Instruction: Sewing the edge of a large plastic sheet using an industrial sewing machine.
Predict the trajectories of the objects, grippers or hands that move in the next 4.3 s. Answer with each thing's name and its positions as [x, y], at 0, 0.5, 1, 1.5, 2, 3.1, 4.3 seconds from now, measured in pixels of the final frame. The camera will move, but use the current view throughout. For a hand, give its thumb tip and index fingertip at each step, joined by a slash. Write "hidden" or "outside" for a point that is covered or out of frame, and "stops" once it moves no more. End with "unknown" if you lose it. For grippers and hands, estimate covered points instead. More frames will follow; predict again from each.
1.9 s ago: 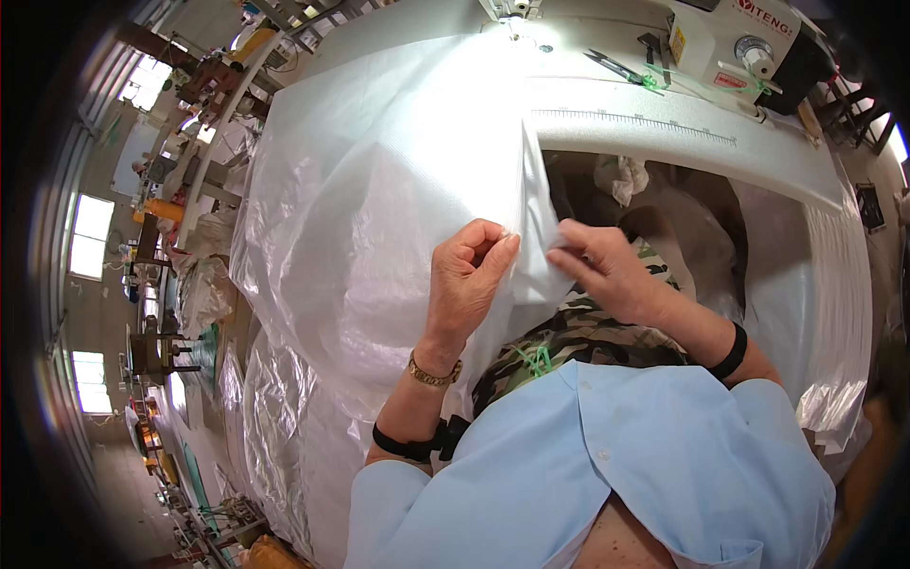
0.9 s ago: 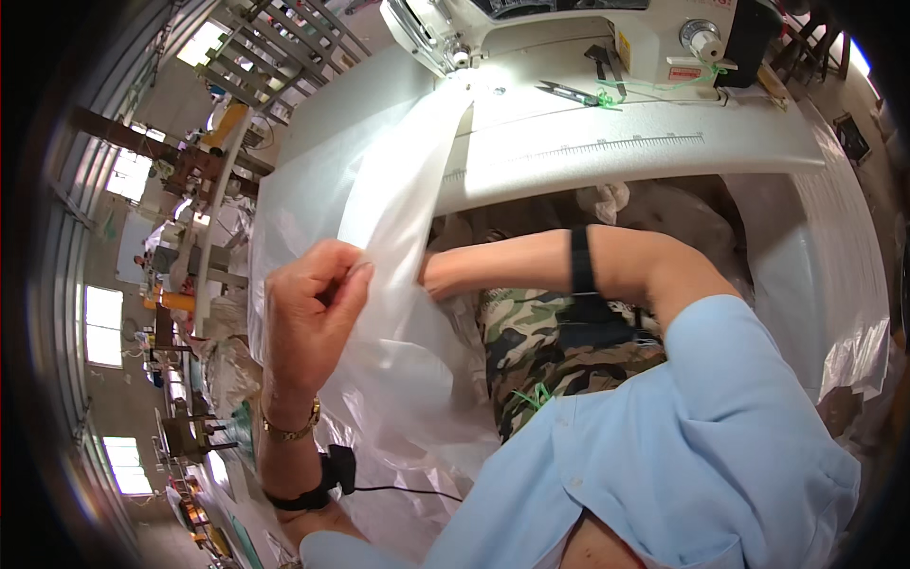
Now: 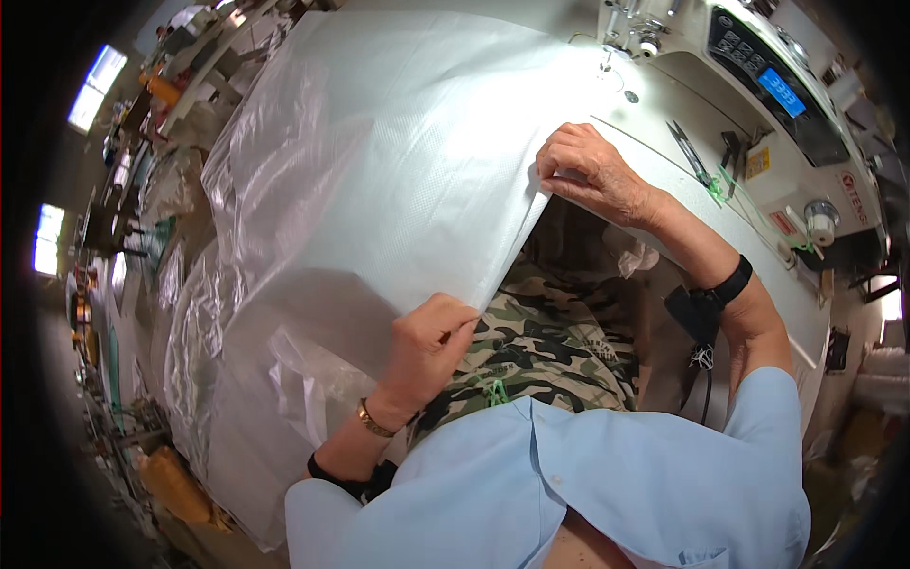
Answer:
large white plastic sheet with clear liner: [384, 185] [388, 200] [387, 205] [389, 199] [388, 198] [421, 155] [409, 136]
left hand: [471, 325]/[474, 314] [474, 325]/[473, 282] [468, 295]/[466, 287] [449, 291]/[466, 275] [459, 300]/[470, 278] [518, 284]/[503, 288] [519, 148]/[511, 104]
right hand: [541, 190]/[550, 180] [541, 209]/[540, 196] [542, 209]/[544, 198] [552, 172]/[562, 157] [569, 141]/[578, 118] [573, 127]/[594, 101] [604, 111]/[600, 97]

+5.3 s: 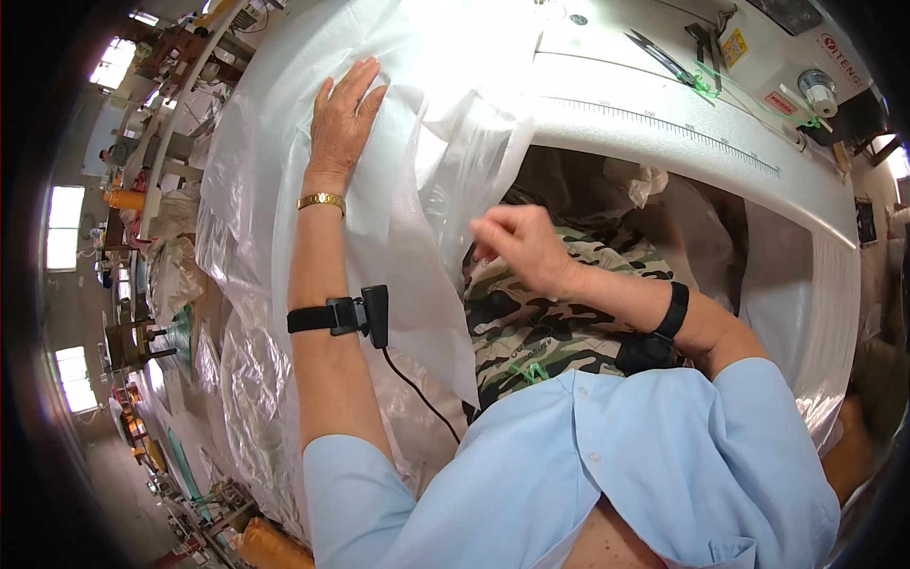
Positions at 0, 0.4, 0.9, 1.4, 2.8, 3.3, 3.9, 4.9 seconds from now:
large white plastic sheet with clear liner: [381, 178] [392, 172] [438, 143] [423, 134] [416, 167] [413, 183] [400, 197] [410, 179]
left hand: [385, 88]/[381, 62] [390, 84]/[381, 62] [389, 97]/[379, 68] [509, 130]/[526, 106] [405, 256]/[386, 224] [431, 257]/[430, 263] [457, 264]/[458, 272] [490, 265]/[489, 285]
right hand: [472, 225]/[485, 248] [474, 237]/[486, 248] [645, 293]/[635, 300] [610, 215]/[606, 204] [519, 273]/[519, 277] [539, 256]/[533, 220] [518, 325]/[550, 313] [495, 355]/[499, 341]

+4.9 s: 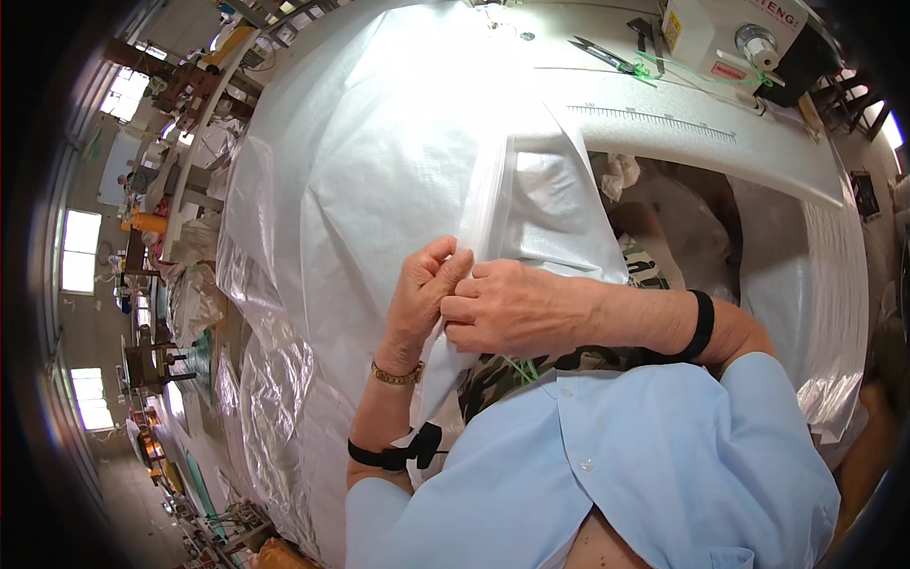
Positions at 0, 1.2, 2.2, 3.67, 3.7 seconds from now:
large white plastic sheet with clear liner: [391, 185] [384, 210] [353, 154] [364, 217] [364, 217]
left hand: [463, 254]/[464, 272] [496, 249]/[502, 258] [383, 222]/[378, 222] [471, 278]/[461, 241] [473, 278]/[462, 241]
right hand: [471, 334]/[473, 320] [544, 276]/[552, 276] [446, 198]/[447, 183] [491, 168]/[491, 159] [495, 170]/[492, 160]

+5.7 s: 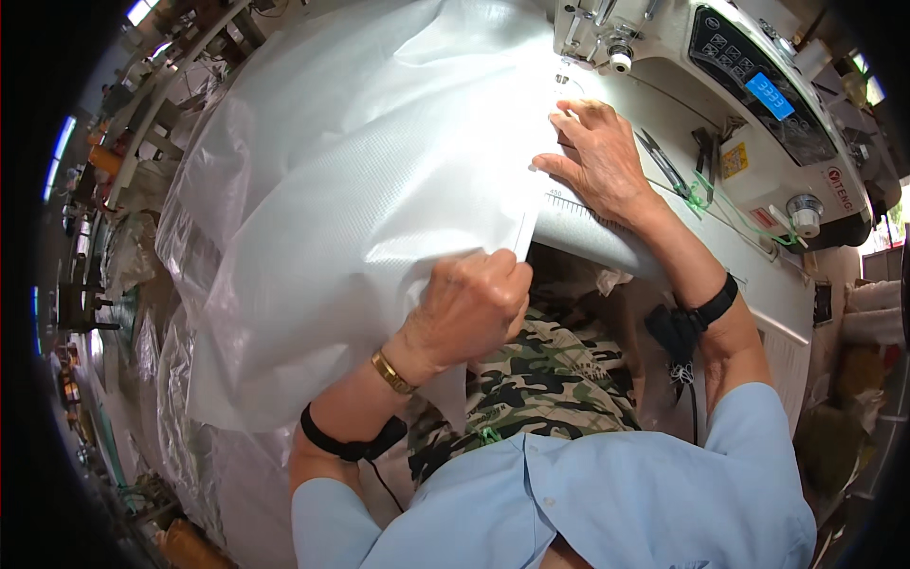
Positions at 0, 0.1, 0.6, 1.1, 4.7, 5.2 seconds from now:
large white plastic sheet with clear liner: [370, 199] [367, 193] [342, 182] [317, 183] [325, 186] [343, 154]
left hand: [518, 287]/[500, 295] [526, 250]/[508, 257] [554, 148]/[552, 147] [516, 200]/[497, 151] [423, 164]/[412, 133] [422, 182]/[413, 152]
right hand: [532, 165]/[559, 120] [533, 167]/[559, 118] [565, 145]/[559, 116] [564, 135]/[559, 116] unknown

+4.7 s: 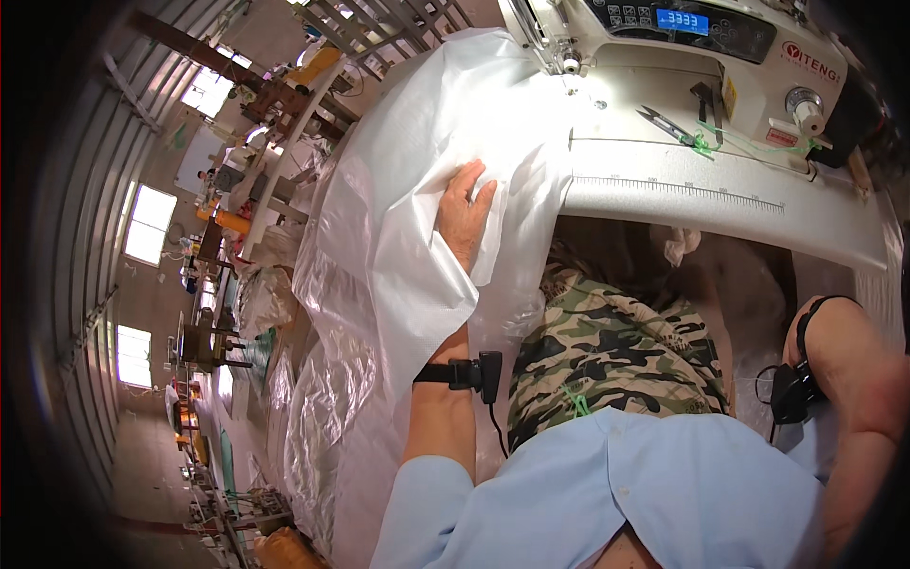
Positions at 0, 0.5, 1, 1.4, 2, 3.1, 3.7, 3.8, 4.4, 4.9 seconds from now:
large white plastic sheet with clear liner: [427, 213] [434, 189] [452, 186] [437, 205] [436, 193] [431, 207] [425, 206] [428, 206] [445, 191] [475, 210]

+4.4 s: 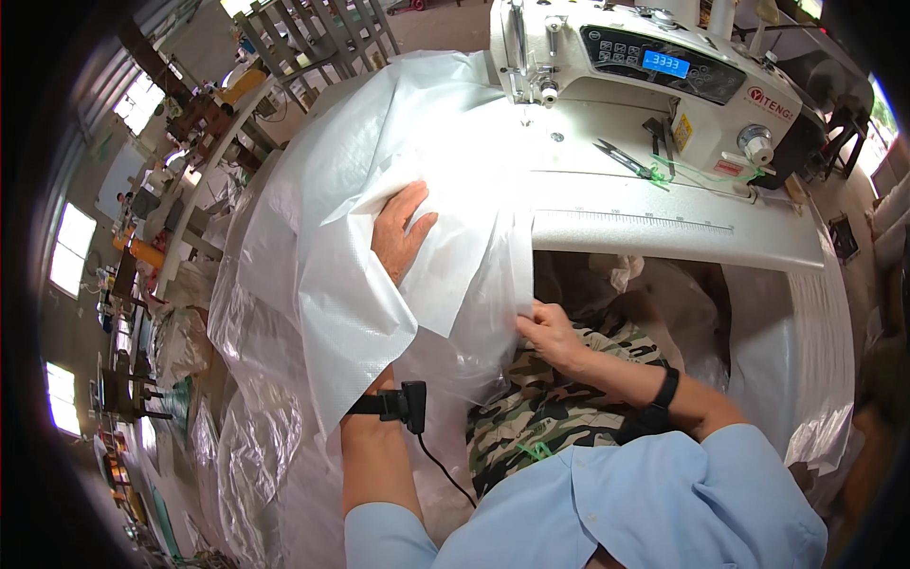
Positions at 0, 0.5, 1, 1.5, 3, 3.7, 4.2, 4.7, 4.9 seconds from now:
large white plastic sheet with clear liner: [381, 228] [414, 248] [409, 255] [396, 252] [411, 254] [407, 258] [397, 269] [387, 274] [385, 270]
left hand: [431, 218]/[419, 193] [428, 241]/[412, 207] [533, 365]/[532, 338] [446, 415]/[436, 396] [517, 340]/[518, 336] [517, 331]/[519, 335] [510, 324]/[513, 337] [527, 335]/[524, 340] [520, 338]/[525, 338]
right hand: [501, 327]/[499, 333] [601, 322]/[598, 331] [547, 332]/[556, 286] [525, 355]/[518, 360] [527, 405]/[543, 396] [533, 408]/[536, 404] [595, 361]/[580, 346] [547, 397]/[549, 389] [537, 399]/[535, 390]

